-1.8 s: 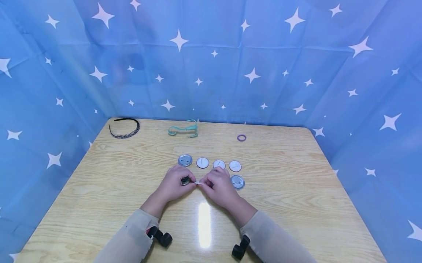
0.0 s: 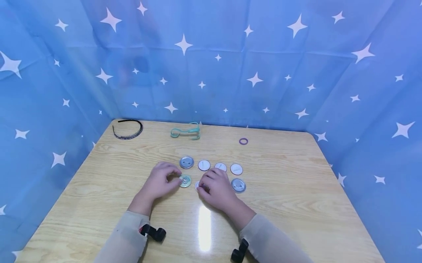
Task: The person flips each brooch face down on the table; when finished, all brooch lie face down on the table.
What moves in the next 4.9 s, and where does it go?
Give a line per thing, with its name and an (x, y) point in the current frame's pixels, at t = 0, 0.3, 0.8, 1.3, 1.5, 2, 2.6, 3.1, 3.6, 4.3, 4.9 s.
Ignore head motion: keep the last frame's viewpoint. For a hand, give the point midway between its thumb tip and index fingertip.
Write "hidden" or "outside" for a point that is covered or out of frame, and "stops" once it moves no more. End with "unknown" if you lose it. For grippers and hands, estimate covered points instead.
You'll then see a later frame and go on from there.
right hand: (203, 187) (192, 184) stops

